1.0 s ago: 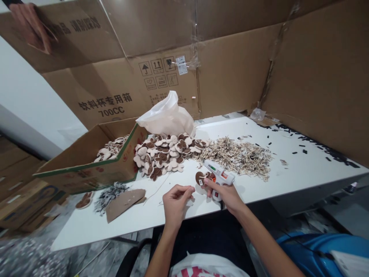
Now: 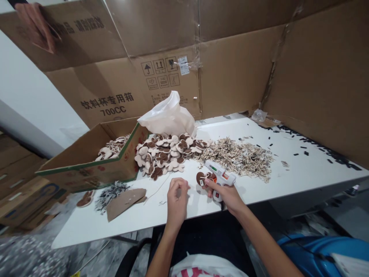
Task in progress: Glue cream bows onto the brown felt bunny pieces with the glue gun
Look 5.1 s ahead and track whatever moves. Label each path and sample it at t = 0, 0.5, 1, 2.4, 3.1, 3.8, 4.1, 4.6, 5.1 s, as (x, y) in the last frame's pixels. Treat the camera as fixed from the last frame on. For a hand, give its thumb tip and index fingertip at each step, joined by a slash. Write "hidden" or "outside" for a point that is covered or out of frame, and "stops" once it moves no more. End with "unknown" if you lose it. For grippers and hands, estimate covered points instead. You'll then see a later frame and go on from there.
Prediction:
white hot glue gun: (221, 175) (217, 178) (220, 178) (222, 175) (223, 172) (221, 175) (221, 176) (217, 178) (214, 179)
brown felt bunny with cream bow: (202, 178) (199, 183) (200, 182) (135, 167) hidden hidden hidden hidden hidden
brown felt bunny with cream bow: hidden hidden hidden hidden hidden (190, 174) (193, 178) (188, 179) (180, 178)
left hand: (187, 182)/(189, 188) (199, 187)/(200, 193) (199, 188)/(201, 191) (137, 176)/(121, 173) (167, 168)/(166, 169) (186, 172)/(188, 173) (191, 176)/(194, 180) (194, 181)/(193, 180) (184, 178)/(182, 175)
right hand: (206, 179)/(207, 184) (203, 186)/(205, 189) (206, 182)/(208, 183) (209, 176)/(207, 180) (210, 177)/(209, 177) (209, 176)/(206, 186) (210, 177)/(206, 190) (205, 180)/(205, 193) (204, 184)/(205, 197)

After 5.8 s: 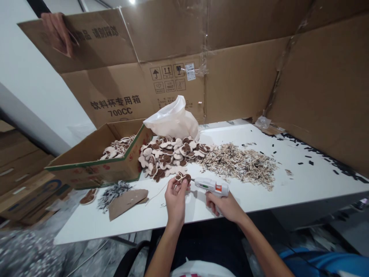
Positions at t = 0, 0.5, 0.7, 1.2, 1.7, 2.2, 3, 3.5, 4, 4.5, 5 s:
white hot glue gun: (214, 188) (215, 187) (216, 187) (215, 187) (215, 188) (214, 188) (216, 188) (230, 179) (229, 179) (246, 177) (248, 178)
brown felt bunny with cream bow: (184, 179) (184, 179) (184, 179) (183, 180) (183, 179) (183, 180) (182, 179) (199, 185) (207, 192) (224, 178) (229, 177)
left hand: (186, 180)/(182, 178) (186, 181)/(182, 179) (186, 180)/(182, 178) (185, 180)/(181, 179) (185, 181)/(181, 179) (184, 180)/(180, 180) (183, 180)/(175, 179) (197, 185)/(195, 185) (201, 187)/(201, 190) (210, 182)/(211, 180) (223, 192)/(225, 190)
right hand: (206, 194)/(210, 205) (207, 195)/(211, 205) (208, 194)/(211, 204) (208, 195)/(211, 205) (207, 195)/(211, 205) (207, 196)/(210, 205) (207, 194)/(209, 203) (217, 180)/(213, 184) (213, 182)/(214, 186) (231, 174)/(233, 177) (234, 174)/(237, 177)

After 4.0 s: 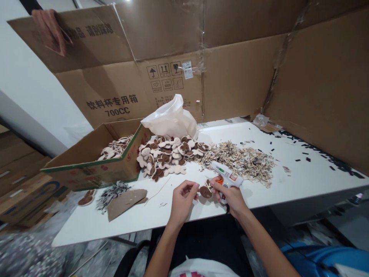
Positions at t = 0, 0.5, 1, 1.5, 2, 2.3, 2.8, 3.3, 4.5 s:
white hot glue gun: (228, 177) (245, 175) (246, 175) (242, 174) (235, 174) (234, 175) (233, 175) (231, 175) (227, 177)
brown felt bunny with cream bow: (206, 191) (222, 177) (228, 175) (218, 177) (210, 181) (210, 182) (209, 183) (208, 184) (205, 187)
small white label: hidden hidden hidden hidden (204, 185) (203, 187) (202, 188) (203, 191) (205, 194)
left hand: (200, 186)/(200, 189) (209, 180)/(210, 178) (222, 190)/(224, 188) (208, 217)/(213, 223) (204, 188)/(204, 184) (203, 190)/(202, 187) (202, 189)/(201, 189) (204, 191)/(202, 191) (204, 192)/(204, 193)
right hand: (211, 181)/(213, 184) (230, 172)/(231, 175) (232, 172)/(236, 175) (225, 172)/(226, 174) (218, 174)/(219, 177) (217, 174)/(218, 176) (216, 175)/(217, 179) (215, 176)/(215, 179) (212, 179)/(213, 181)

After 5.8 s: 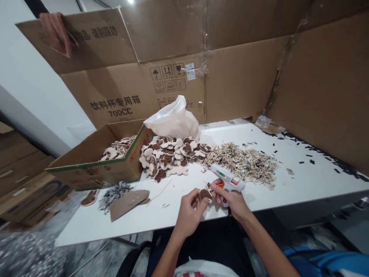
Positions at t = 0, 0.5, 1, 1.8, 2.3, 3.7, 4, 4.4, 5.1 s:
left hand: (208, 198)/(208, 203) (210, 198)/(209, 208) (211, 197)/(209, 208) (212, 199)/(214, 207) (208, 197)/(211, 203) (206, 196)/(207, 198) (206, 196)/(201, 192) (209, 198)/(206, 191) (215, 202)/(216, 207)
right hand: (212, 185)/(212, 188) (211, 186)/(211, 187) (210, 187)/(210, 187) (209, 189)/(209, 187) (211, 187)/(210, 186) (211, 186)/(213, 186) (210, 187)/(212, 187) (210, 188)/(211, 188) (209, 192)/(209, 190)

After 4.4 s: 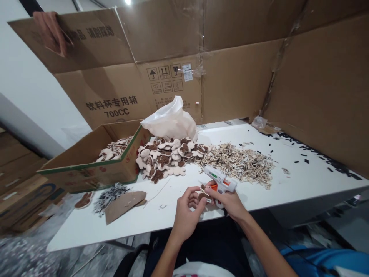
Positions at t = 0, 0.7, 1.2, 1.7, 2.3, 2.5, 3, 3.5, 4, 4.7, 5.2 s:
brown felt bunny with cream bow: (204, 195) (203, 201) (202, 201) (202, 196) (200, 191) (200, 193) (200, 192) (200, 193) (201, 191) (201, 195) (144, 178)
left hand: (206, 198)/(203, 191) (211, 202)/(213, 208) (210, 203)/(211, 207) (206, 197)/(207, 205) (202, 194)/(201, 203) (202, 195)/(200, 204) (202, 194)/(201, 204) (201, 195)/(200, 204) (202, 195)/(202, 206) (202, 197)/(202, 195) (145, 185)/(135, 181)

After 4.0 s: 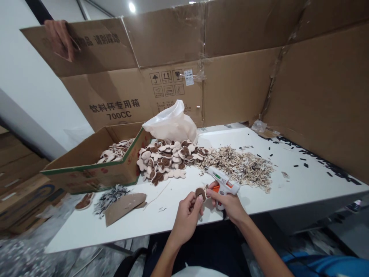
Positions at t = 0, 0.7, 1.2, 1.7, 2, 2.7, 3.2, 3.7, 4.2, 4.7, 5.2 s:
white hot glue gun: (224, 182) (224, 182) (226, 182) (228, 181) (227, 181) (224, 180) (224, 182) (216, 187) stops
brown felt bunny with cream bow: (201, 193) (200, 197) (145, 179) hidden hidden hidden hidden hidden hidden hidden hidden
plain brown felt bunny: hidden hidden hidden hidden hidden (179, 173) (190, 181) stops
left hand: (202, 197)/(202, 208) (202, 199)/(202, 197) (146, 186)/(137, 182) (110, 162)/(113, 161) (162, 175)/(164, 181) (180, 173)/(180, 171) (189, 184)/(187, 181) stops
right hand: (207, 190)/(210, 190) (207, 190)/(209, 191) (211, 186)/(212, 188) (214, 183)/(215, 186) (213, 182)/(215, 186) (215, 182)/(212, 189) (212, 184)/(211, 200) (206, 194)/(208, 209) stops

